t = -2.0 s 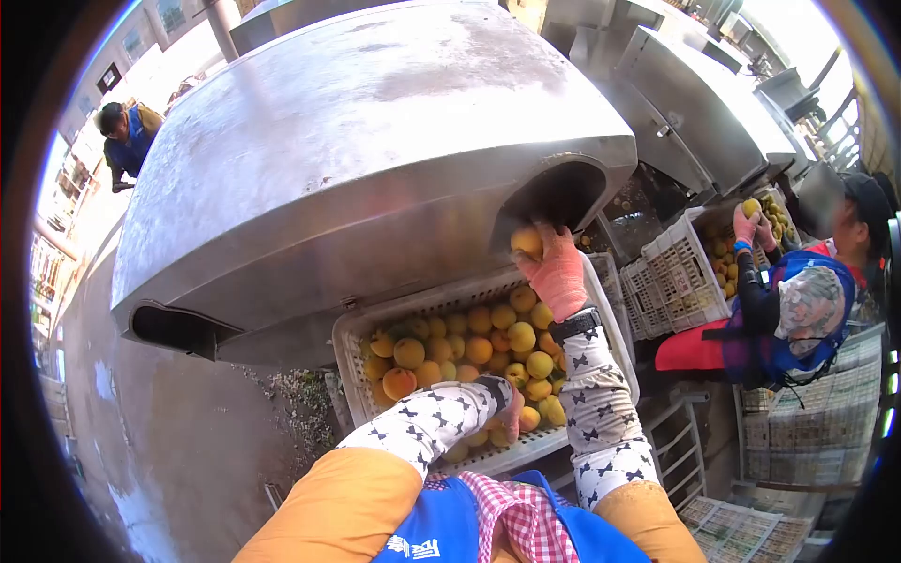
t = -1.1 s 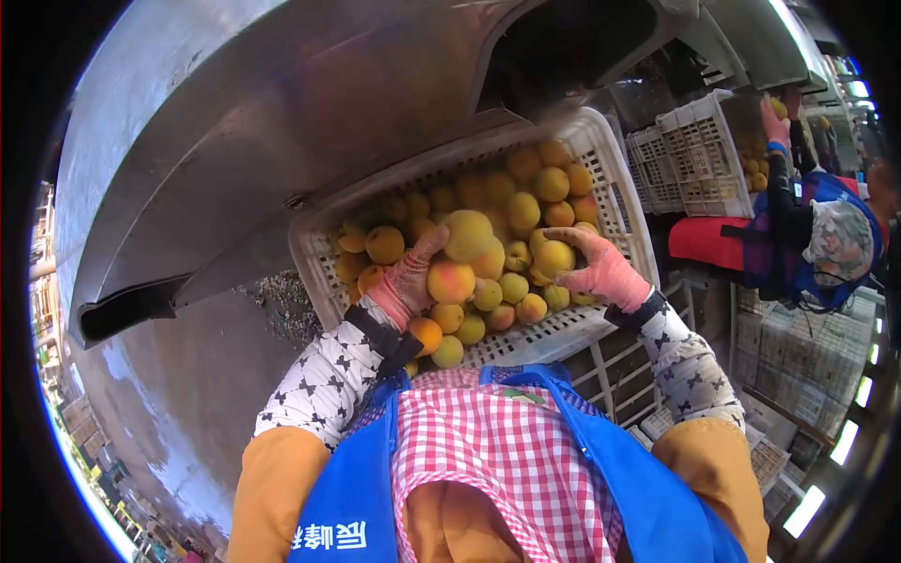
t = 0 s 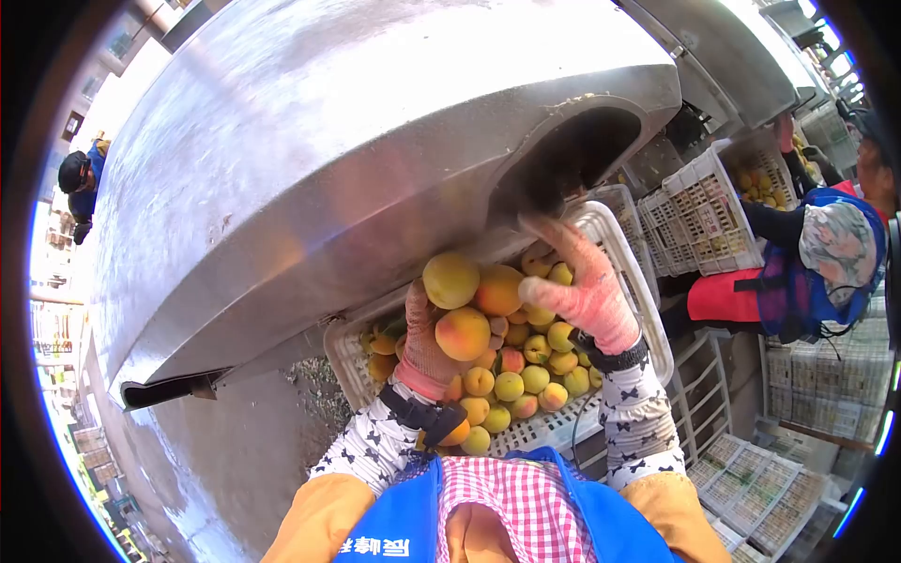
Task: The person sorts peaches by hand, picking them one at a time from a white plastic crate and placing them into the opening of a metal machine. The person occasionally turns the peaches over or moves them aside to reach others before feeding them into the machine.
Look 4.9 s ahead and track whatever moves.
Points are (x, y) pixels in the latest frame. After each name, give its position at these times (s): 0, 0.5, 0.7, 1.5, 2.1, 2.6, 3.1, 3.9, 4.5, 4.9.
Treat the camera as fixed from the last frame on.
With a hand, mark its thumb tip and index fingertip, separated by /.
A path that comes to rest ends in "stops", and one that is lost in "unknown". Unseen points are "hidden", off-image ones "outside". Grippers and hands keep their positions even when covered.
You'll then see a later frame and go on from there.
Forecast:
orange blushed peach: (498, 290) (542, 258) (534, 208) (546, 216) (540, 269) (493, 293) (529, 299) (539, 210) hidden hidden
large yellow-green peach: (450, 280) (470, 266) (470, 271) (545, 269) (556, 202) hidden hidden hidden hidden hidden
red-blushed peach: (462, 334) (483, 322) (475, 324) (495, 329) (521, 317) (483, 347) (493, 326) (496, 328) (479, 339) (501, 303)
left hand: (400, 279)/(479, 270) (421, 265)/(503, 247) (426, 270)/(485, 265) (512, 312)/(501, 257) (522, 277)/(548, 267) (493, 316)/(495, 279) (532, 339)/(509, 270) (498, 291)/(511, 275) (489, 328)/(492, 294) (497, 306)/(500, 274)
right hand: (532, 268)/(546, 204) (533, 285)/(555, 218) (522, 225)/(556, 172) (541, 295)/(571, 231) (552, 230)/(574, 182) (532, 185)/(558, 136) (540, 324)/(553, 266) (530, 231)/(566, 176) (515, 172)/(547, 134) (499, 330)/(520, 268)

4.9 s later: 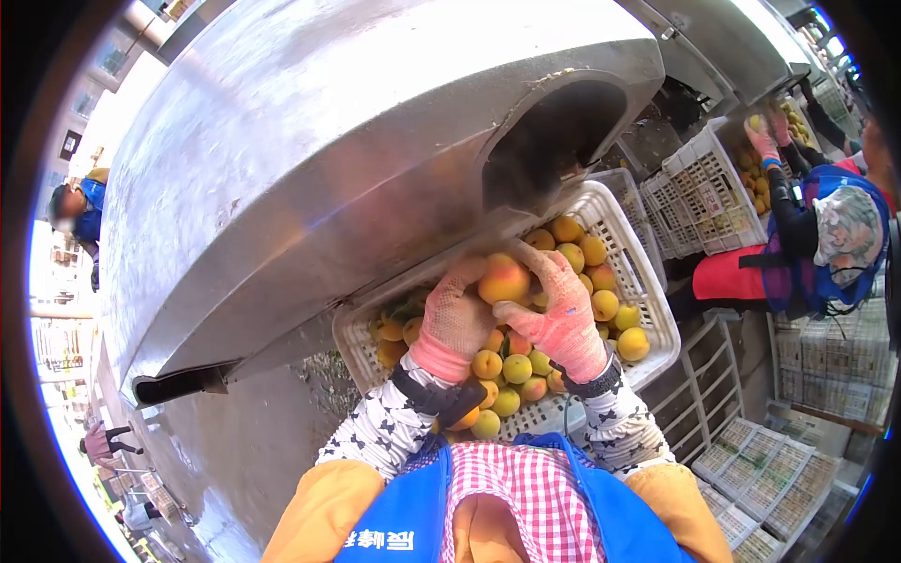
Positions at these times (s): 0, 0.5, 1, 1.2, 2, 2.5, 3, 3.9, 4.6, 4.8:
red-blushed peach: (503, 279) (529, 254) hidden hidden hidden hidden hidden hidden hidden hidden
yellow peach: hidden hidden hidden hidden hidden (563, 228) (558, 271) hidden hidden hidden
yellow-green peach: hidden hidden hidden hidden hidden hidden (514, 254) (474, 261) (538, 175) (525, 189)
large orange peach: hidden hidden hidden hidden hidden hidden (495, 279) (427, 278) (465, 255) (452, 275)
yellow-green peach: hidden hidden hidden hidden hidden hidden (490, 326) (446, 331) (471, 313) (458, 326)
left hand: (499, 282)/(502, 252) (503, 264)/(520, 226) (508, 325)/(498, 290) (506, 330)/(501, 301) (508, 335)/(499, 306) (530, 312)/(537, 277) (474, 296)/(511, 266) (370, 287)/(467, 261) (404, 252)/(493, 254) (401, 266)/(475, 270)
right hand: (501, 305)/(519, 244) (520, 284)/(545, 219) (545, 157)/(558, 129) (552, 272)/(549, 239) (508, 172)/(537, 131) (553, 254)/(548, 233) (553, 301)/(567, 240) (526, 212)/(546, 150) (512, 196)/(542, 156) (517, 198)/(540, 158)

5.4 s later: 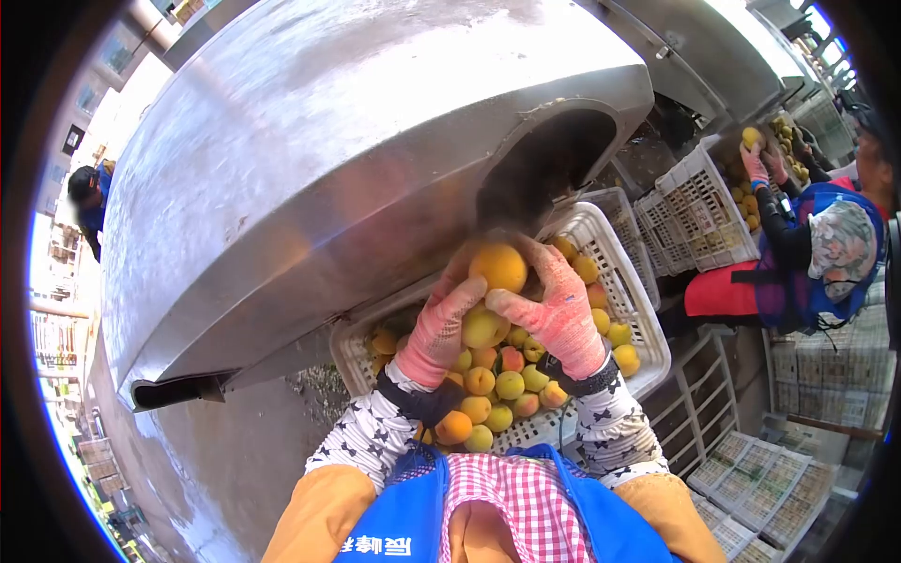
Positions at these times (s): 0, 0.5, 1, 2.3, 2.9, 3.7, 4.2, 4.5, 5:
large orange peach: (497, 269) (504, 213) (526, 207) hidden hidden hidden hidden hidden hidden
yellow-green peach: (483, 325) (489, 304) (502, 300) hidden hidden hidden hidden hidden hidden
pale yellow-green peach: hidden hidden hidden hidden hidden (593, 320) (520, 210) (523, 213) hidden
left hand: (473, 273)/(492, 244) (494, 277)/(493, 240) (501, 268)/(509, 242) (437, 359)/(434, 335) (436, 394)/(453, 339) (458, 381)/(463, 346) (486, 370)/(480, 335) (490, 369)/(490, 336) (519, 357)/(508, 333)
right hand: (495, 301)/(514, 235) (500, 227)/(524, 183) (516, 218)/(549, 180) (511, 187)/(536, 154) (512, 401)/(510, 375) (620, 337)/(587, 288) (523, 225)/(524, 179) (510, 221)/(526, 183) (552, 284)/(552, 255)

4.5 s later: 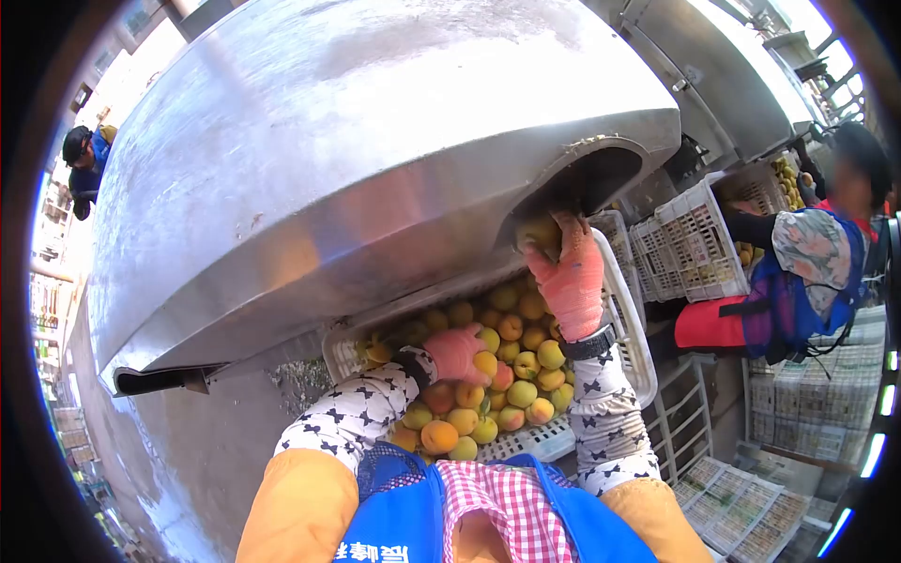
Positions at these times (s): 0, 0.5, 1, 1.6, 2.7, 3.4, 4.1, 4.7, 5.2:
orange peach: hidden hidden (517, 292) (495, 302) hidden hidden hidden hidden hidden
orange blushed peach: hidden hidden (479, 288) (448, 305) (480, 288) (554, 276) hidden hidden hidden
golden yellow peach: hidden hidden (485, 341) (459, 356) (480, 335) (493, 321) (486, 312) (541, 239) hidden
left hand: (481, 383)/(483, 349) (510, 372)/(499, 347) (446, 276)/(510, 279) (401, 298)/(479, 292) (451, 281)/(486, 280) (495, 283)/(517, 265) (497, 318)/(487, 288) (499, 314)/(499, 287) (520, 336)/(524, 300)
right hand: (522, 241)/(542, 206) (550, 304)/(552, 276) (556, 314)/(573, 250) (522, 282)/(558, 225) (527, 220)/(562, 174) (543, 300)/(556, 233) (521, 265)/(562, 215) (519, 260)/(558, 217) (571, 279)/(582, 263)

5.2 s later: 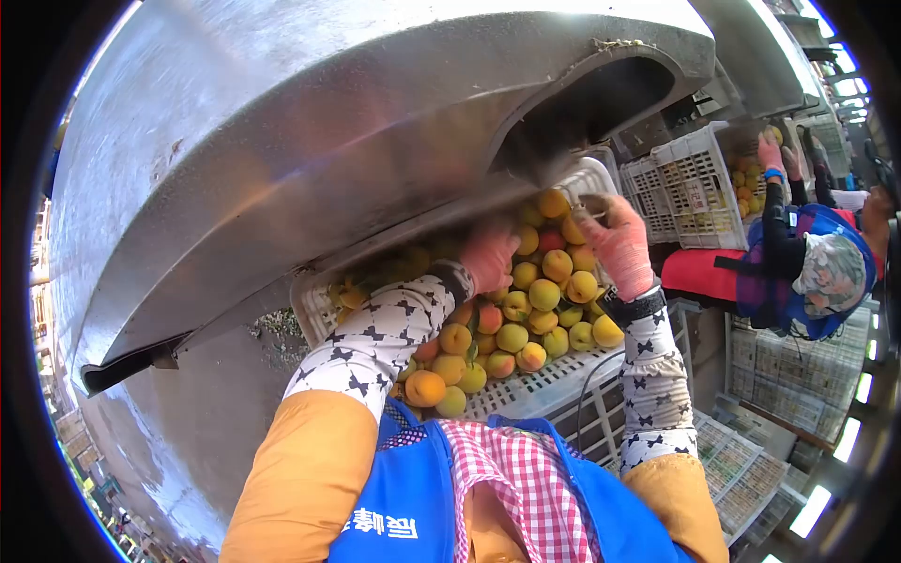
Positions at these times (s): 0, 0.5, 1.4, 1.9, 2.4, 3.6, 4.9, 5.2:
golden yellow peach: hidden hidden hidden (557, 310) (541, 298) (462, 277) (516, 262) (544, 232)
yellow-orange peach: hidden hidden hidden hidden hidden (469, 343) (481, 324) (495, 297)
left hand: (511, 274)/(515, 235) (536, 273)/(525, 230) (534, 267)/(519, 239) (558, 325)/(559, 287) (546, 301)/(554, 298) (399, 268)/(484, 255) (482, 257)/(511, 244) (496, 244)/(519, 226)
right hand: (576, 214)/(587, 197) (575, 279)/(573, 239) (509, 146)/(548, 110) (579, 295)/(580, 269) (572, 222)/(584, 162) (519, 285)/(550, 214) (532, 293)/(545, 214) (538, 259)/(572, 195)

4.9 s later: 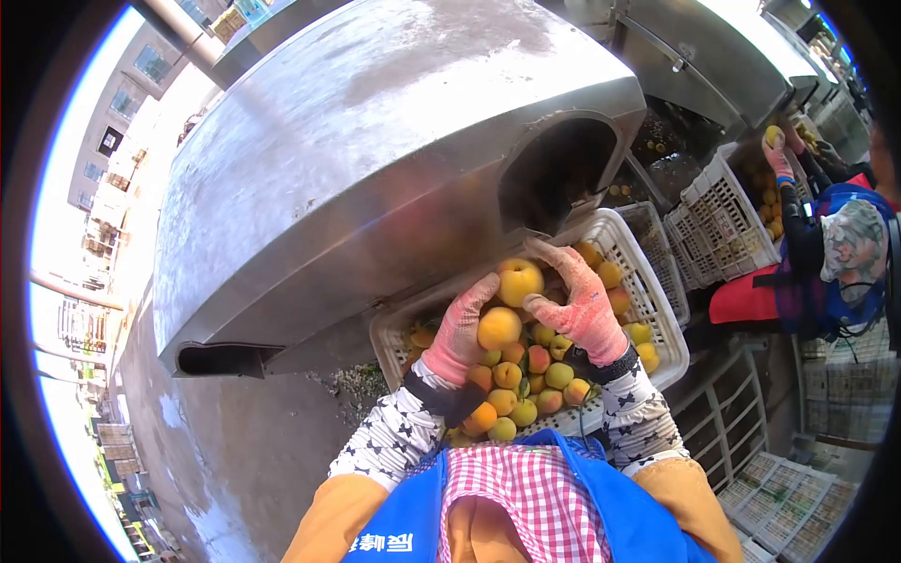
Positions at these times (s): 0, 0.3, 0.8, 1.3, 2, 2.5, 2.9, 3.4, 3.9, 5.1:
golden yellow peach: (518, 281) (535, 258) hidden hidden hidden hidden hidden hidden hidden hidden
yellow-orange peach: (498, 329) (509, 311) (489, 308) (513, 287) (541, 216) (537, 215) hidden hidden hidden hidden
orange peach: hidden hidden hidden hidden hidden hidden hidden (601, 271) (590, 276) (543, 194)
left hand: (492, 279)/(518, 272) (504, 271)/(524, 259) (506, 307)/(492, 273) (516, 295)/(525, 274) (503, 247)/(519, 237) (510, 233)/(531, 226) (483, 300)/(504, 301) (518, 385)/(523, 352) (507, 389)/(516, 362) (451, 300)/(490, 303)
right hand: (528, 301)/(533, 245) (533, 278)/(551, 230) (515, 198)/(551, 157) (522, 317)/(524, 262) (542, 223)/(550, 188) (529, 239)/(543, 188) (521, 207)/(541, 181) (613, 257)/(616, 242) (586, 291)/(591, 254) (529, 212)/(554, 176)

